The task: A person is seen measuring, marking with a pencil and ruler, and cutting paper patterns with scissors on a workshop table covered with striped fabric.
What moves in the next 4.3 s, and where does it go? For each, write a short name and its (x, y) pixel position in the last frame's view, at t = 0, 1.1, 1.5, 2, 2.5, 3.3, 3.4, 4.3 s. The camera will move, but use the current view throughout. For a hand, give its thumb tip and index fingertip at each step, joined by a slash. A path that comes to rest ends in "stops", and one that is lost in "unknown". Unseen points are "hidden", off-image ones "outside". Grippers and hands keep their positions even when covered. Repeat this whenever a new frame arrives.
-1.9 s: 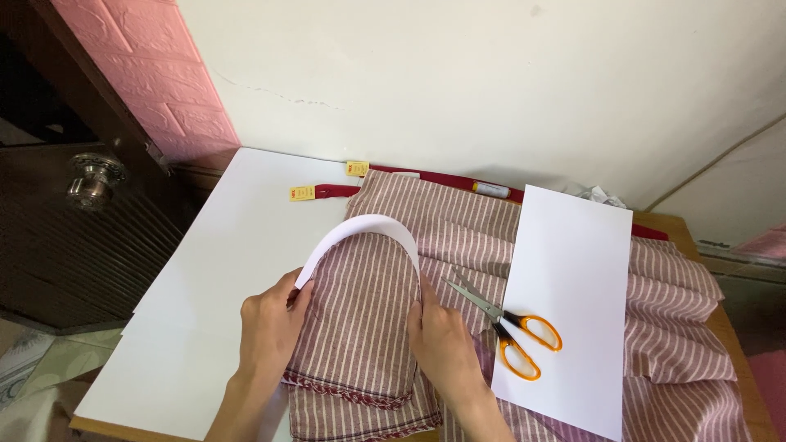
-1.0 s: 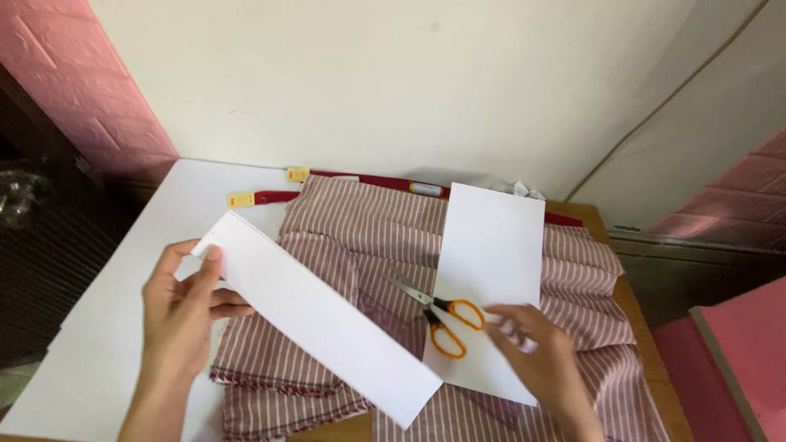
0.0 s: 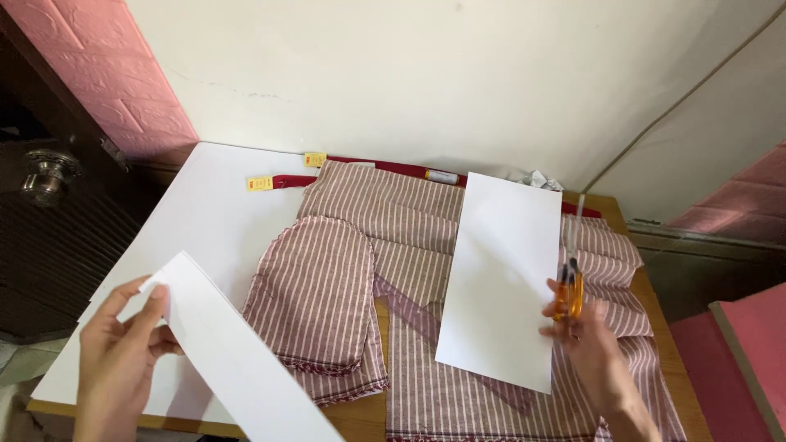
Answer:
narrow white paper strip: (252, 374) (218, 420) (217, 439) (233, 436) (232, 434) outside outside outside
wide white paper sheet: (504, 273) (551, 306) (401, 403) (358, 418) (351, 419) (342, 425) (346, 424) (349, 425)
orange-handled scissors: (571, 273) (684, 305) (510, 325) (422, 327) (421, 331) (412, 321) stops
left hand: (161, 293)/(161, 280) (165, 367)/(195, 365) (210, 400)/(235, 420) (217, 395)/(216, 422) (211, 386)/(214, 409) (98, 404)/(139, 406) (144, 415)/(175, 421) (191, 386)/(203, 406)
right hand: (599, 310)/(556, 285) (628, 321)/(653, 312) (475, 387)/(488, 373) (394, 390)/(417, 369) (390, 396)/(416, 376) (387, 390)/(407, 370) (387, 390)/(406, 369) (388, 388)/(401, 359)

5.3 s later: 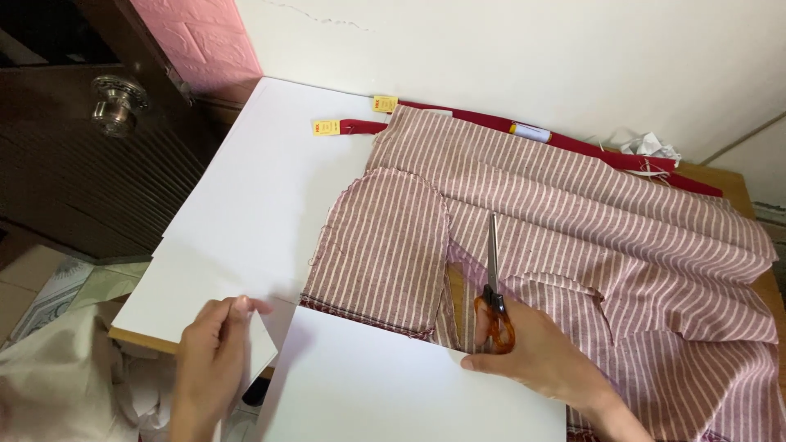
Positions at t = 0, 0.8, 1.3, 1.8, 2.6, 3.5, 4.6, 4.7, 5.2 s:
narrow white paper strip: (255, 356) (233, 381) (237, 391) (236, 383) (242, 387) (242, 388) (164, 347) (179, 347) (322, 295)
wide white paper sheet: (411, 393) (411, 393) (413, 392) (413, 391) (414, 390) (412, 391) (428, 395) (442, 398) (601, 382)
orange-handled scissors: (494, 296) (493, 299) (495, 300) (493, 299) (493, 298) (492, 298) (507, 305) (523, 307) (682, 293)
left hand: (242, 301)/(267, 308) (233, 297)/(266, 299) (260, 318)/(254, 320) (266, 309)/(272, 288) (276, 347)/(284, 310) (282, 339)/(294, 331) (311, 325)/(311, 324) (318, 332)/(319, 325) (439, 301)/(443, 297)
right hand: (459, 361)/(479, 342) (460, 361)/(481, 345) (461, 360)/(481, 340) (463, 358)/(482, 341) (462, 360)/(483, 342) (461, 360)/(485, 344) (477, 368)/(497, 351) (493, 373)/(512, 355) (645, 344)/(667, 324)

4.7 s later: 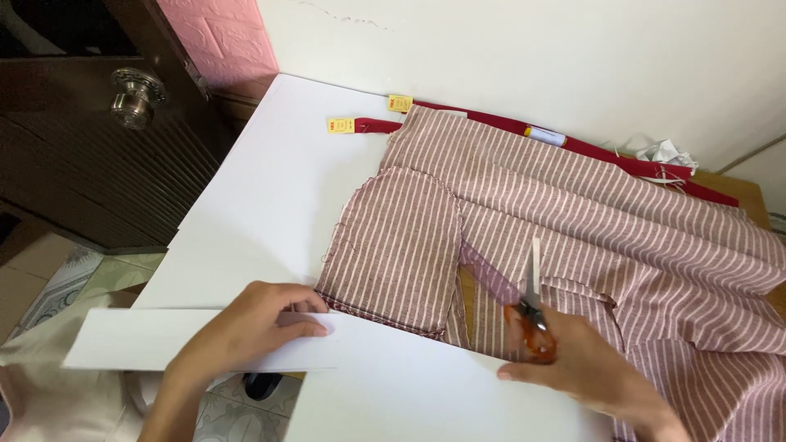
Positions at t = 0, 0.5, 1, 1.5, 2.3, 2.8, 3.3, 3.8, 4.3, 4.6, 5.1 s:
narrow white paper strip: (190, 340) (332, 293) (358, 270) (364, 260) (364, 259) (357, 270) (357, 261) (360, 256) (360, 262) (359, 261) hidden
wide white paper sheet: (448, 399) (608, 389) (623, 379) (626, 374) (627, 375) (616, 380) (608, 367) (612, 370) (606, 368) (607, 366) hidden
orange-handled scissors: (532, 311) (697, 303) (773, 302) (780, 303) (770, 306) (731, 271) (605, 243) (609, 238) (624, 241) stops
left hand: (327, 329)/(328, 323) (448, 303)/(452, 298) (483, 293)/(489, 279) (485, 284)/(492, 276) (485, 279)/(495, 274) (477, 288)/(482, 287) (479, 274)/(480, 275) (486, 272)/(488, 275) (486, 273)/(482, 280) (483, 274)/(485, 277) (501, 423)/(499, 407)
right hand: (500, 376)/(519, 358) (654, 352)/(677, 333) (690, 341)/(734, 328) (691, 334)/(734, 326) (691, 337)/(729, 327) (683, 295)/(698, 262) (631, 257)/(635, 244) (627, 252)/(638, 239) (645, 257)/(651, 241) (652, 255)/(662, 240) (687, 389)/(672, 364)

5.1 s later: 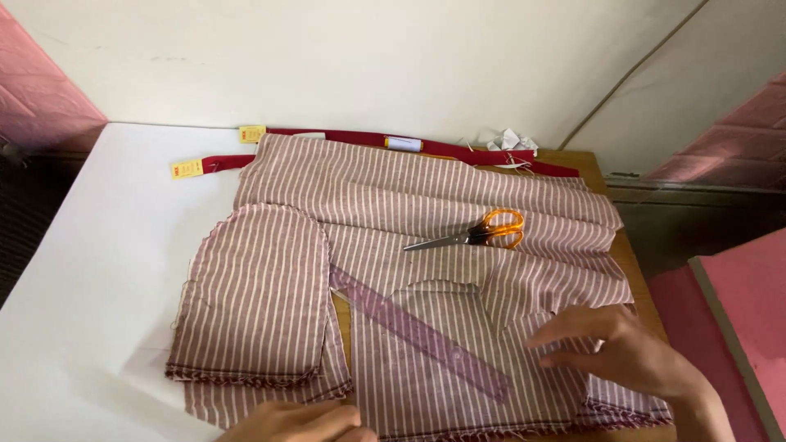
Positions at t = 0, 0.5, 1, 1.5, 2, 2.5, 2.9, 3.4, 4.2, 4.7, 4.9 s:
narrow white paper strip: hidden hidden hidden (190, 342) (155, 345) (252, 368) (245, 313) (244, 313) (246, 307) stops
wide white paper sheet: hidden hidden hidden (382, 351) (382, 358) (503, 359) (507, 308) stops
orange pencil: (440, 157) (440, 157) (440, 157) (422, 142) (442, 116) (681, 365) (596, 269) (529, 300) (464, 335) stops
large striped fabric: (442, 264) (442, 264) (447, 256) (435, 240) stops
left hand: outside/(373, 435) (384, 425)/(371, 427) (383, 394)/(367, 387) (357, 348)/(359, 356) (362, 342)/(348, 356) (367, 284)/(379, 282) (382, 272)/(386, 271) stops
right hand: (546, 361)/(530, 342) (617, 255)/(622, 229) (501, 217)/(483, 198) (453, 153)/(452, 151) (465, 143)/(469, 146) (624, 296)/(616, 322) (559, 266)/(595, 251) (521, 257)/(472, 261) (403, 305)/(422, 330) stops

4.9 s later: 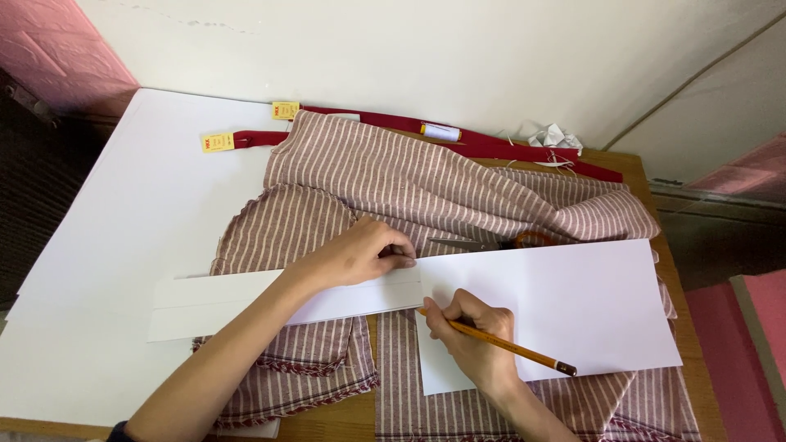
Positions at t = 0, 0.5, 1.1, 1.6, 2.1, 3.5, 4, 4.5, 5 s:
narrow white paper strip: (270, 292) (267, 289) (223, 249) (272, 218) stops
wide white paper sheet: (543, 314) (545, 315) (528, 322) (532, 321) (541, 323) (434, 409) (420, 409) (417, 408) (443, 401)
orange pencil: (497, 341) (650, 280) (493, 158) stops
rounded striped fabric piece: (282, 254) (282, 254) (282, 254) (282, 254) (282, 254) (329, 282) (327, 283) (331, 275) (331, 266)
left hand: (406, 268)/(415, 266) (414, 269)/(415, 269) (346, 216)/(356, 214) (422, 244)/(410, 230) (339, 290)/(308, 269) (288, 324)/(267, 287) (290, 318)/(264, 350) (294, 325)/(265, 336) (287, 317)/(262, 329)
right hand: (428, 305)/(446, 330) (560, 228)/(541, 245) (517, 157)/(518, 141) (526, 236)/(517, 230) (529, 275)/(533, 257) (419, 350)/(405, 337) (408, 348)/(393, 332) (403, 348)/(388, 326) (435, 339)/(422, 323)

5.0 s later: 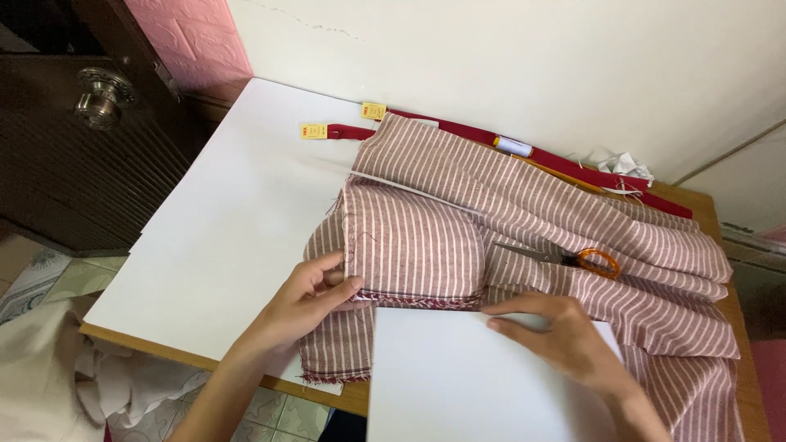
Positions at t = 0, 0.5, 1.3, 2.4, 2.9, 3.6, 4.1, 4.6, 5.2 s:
wide white paper sheet: (497, 384) (565, 368) (578, 394) (497, 374) (490, 373) stops
orange pencil: (560, 176) (560, 176) (560, 176) (560, 176) (560, 176) (589, 152) (609, 307) (592, 319) (595, 321)
left hand: (361, 285)/(340, 291) (345, 285)/(332, 249) (355, 284)/(358, 256) (379, 309)/(380, 294) (376, 310)/(376, 302) (374, 303)/(340, 305) (372, 306)/(359, 311) (367, 296)/(346, 310) (370, 294)/(344, 307)
right hand: (494, 328)/(482, 313) (567, 312)/(557, 300) (589, 336)/(572, 322) (481, 312)/(495, 308) (587, 236)/(589, 222) (603, 176)/(607, 179) (562, 288)/(556, 302) (540, 289)/(540, 318) (545, 287)/(543, 318)

